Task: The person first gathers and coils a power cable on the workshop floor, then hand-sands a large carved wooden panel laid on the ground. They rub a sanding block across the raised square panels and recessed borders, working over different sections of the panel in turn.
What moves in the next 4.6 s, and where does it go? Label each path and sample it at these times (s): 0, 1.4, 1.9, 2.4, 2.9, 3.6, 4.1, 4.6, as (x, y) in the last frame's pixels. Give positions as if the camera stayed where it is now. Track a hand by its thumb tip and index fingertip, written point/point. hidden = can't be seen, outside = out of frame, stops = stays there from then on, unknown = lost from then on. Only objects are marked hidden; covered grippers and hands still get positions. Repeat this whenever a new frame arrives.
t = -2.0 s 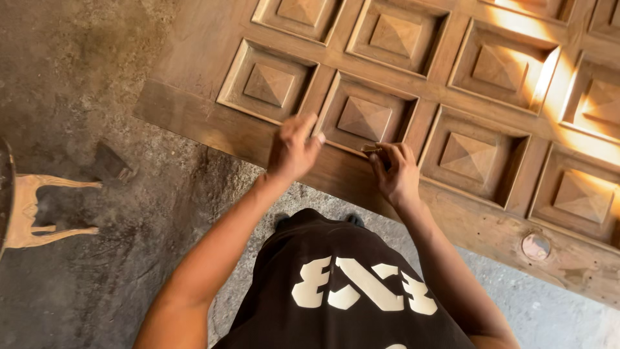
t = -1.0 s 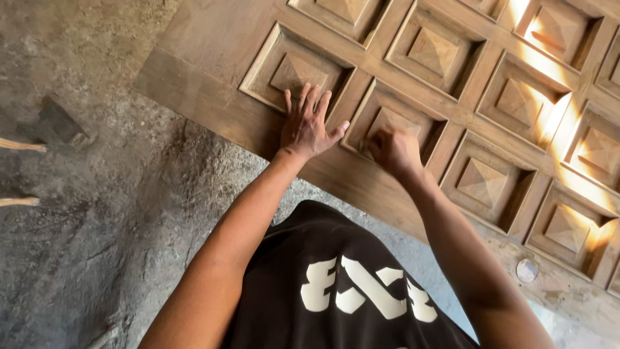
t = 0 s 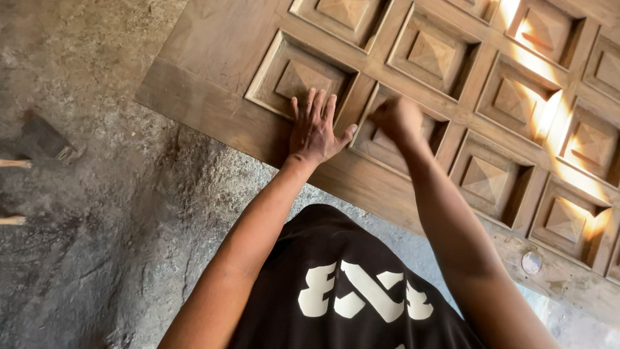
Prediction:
folded piece of sandpaper: hidden (381, 104) (355, 143) (362, 108) hidden hidden hidden hidden
left hand: (357, 126)/(333, 93) (352, 129)/(330, 98) (346, 118)/(329, 91) (342, 117)/(328, 92) (342, 121)/(327, 94) stops
right hand: (364, 114)/(376, 118) (370, 101)/(375, 109) (359, 124)/(366, 131) (354, 106)/(368, 116) (388, 87)/(400, 87) (389, 93)/(399, 92) (431, 146)/(439, 145) (450, 129)/(455, 142)

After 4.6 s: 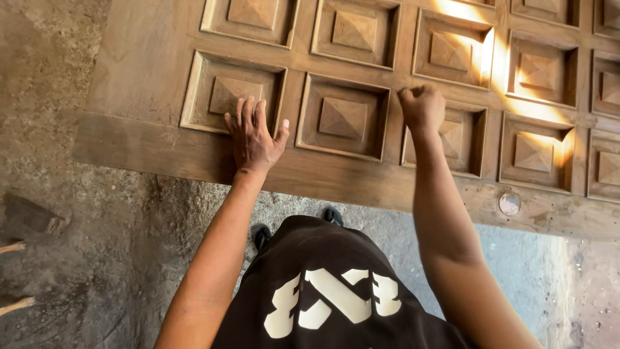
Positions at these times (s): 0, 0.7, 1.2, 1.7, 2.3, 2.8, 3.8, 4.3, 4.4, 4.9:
folded piece of sandpaper: hidden (386, 168) (400, 142) (391, 110) (411, 185) (460, 189) (454, 185) (463, 181) (421, 172) (405, 171)
left hand: (286, 122)/(262, 100) (286, 125)/(261, 101) (283, 124)/(260, 102) (281, 125)/(260, 103) (278, 124)/(258, 104) (273, 125)/(254, 105) (363, 164)/(335, 146) (364, 155)/(340, 143) (363, 152)/(338, 141) (355, 154)/(333, 145)
right hand: (392, 96)/(402, 106) (389, 152)/(399, 153) (398, 154)/(397, 149) (393, 123)/(398, 112) (420, 195)/(417, 177) (452, 196)/(448, 187) (453, 192)/(446, 177) (459, 188)/(450, 175) (435, 178)/(409, 167) (418, 185)/(401, 166)

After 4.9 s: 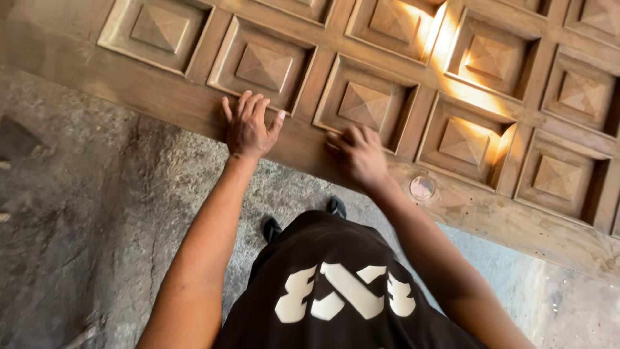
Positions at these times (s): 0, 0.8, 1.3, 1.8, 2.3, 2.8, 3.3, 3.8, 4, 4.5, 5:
folded piece of sandpaper: (334, 142) (358, 156) (311, 140) (331, 128) (345, 143) (357, 149) (352, 153) (360, 156) (394, 168) (375, 154) (399, 193)
left hand: (283, 113)/(266, 101) (283, 114)/(266, 104) (283, 113)/(266, 105) (284, 112)/(267, 104) (283, 111)/(269, 105) (279, 107)/(268, 104) (282, 112)/(269, 107) (277, 111)/(266, 106) (277, 112)/(266, 107) (276, 112)/(265, 108) (251, 167)/(238, 150)
right hand: (346, 159)/(331, 135) (347, 169)/(342, 149) (320, 163)/(312, 143) (341, 142)/(339, 130) (346, 155)/(341, 140) (338, 154)/(336, 135) (349, 170)/(351, 156) (369, 175)/(368, 156) (380, 172)/(378, 152) (367, 168)/(370, 147) (403, 200)/(402, 192)

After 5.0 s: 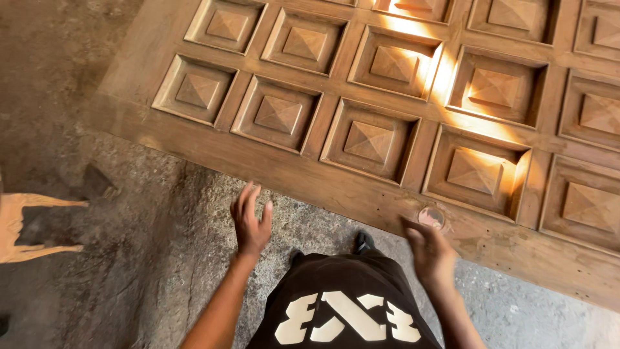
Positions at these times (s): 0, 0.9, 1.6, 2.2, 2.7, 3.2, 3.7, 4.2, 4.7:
folded piece of sandpaper: (409, 225) (330, 223) (276, 215) (282, 178) (256, 91) hidden hidden hidden (307, 97)
left hand: (270, 202)/(258, 187) (333, 235)/(343, 211) (276, 221)/(276, 206) (285, 182)/(293, 165) (254, 93)/(267, 85) (295, 97)/(302, 94) (314, 103)/(318, 101) (321, 114)/(325, 106) (311, 106)/(319, 102)
right hand: (412, 232)/(412, 223) (334, 212)/(336, 209) (287, 217)/(298, 201) (292, 180)/(295, 160) (372, 173)/(399, 173) (366, 175)/(393, 177) stops

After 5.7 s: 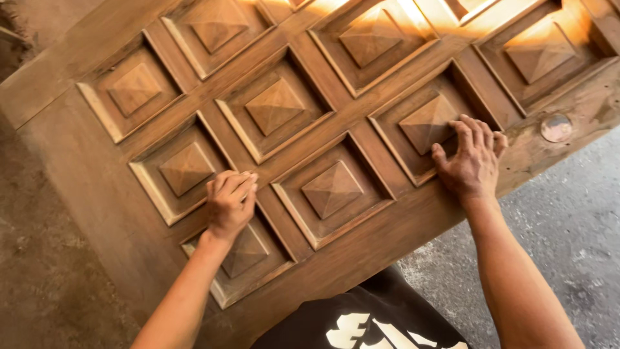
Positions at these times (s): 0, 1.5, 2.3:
left hand: (261, 184)/(263, 177) (311, 240)/(309, 222) (298, 229)/(296, 216)
right hand: (435, 147)/(454, 124) (440, 135)/(458, 112) (428, 135)/(445, 112)

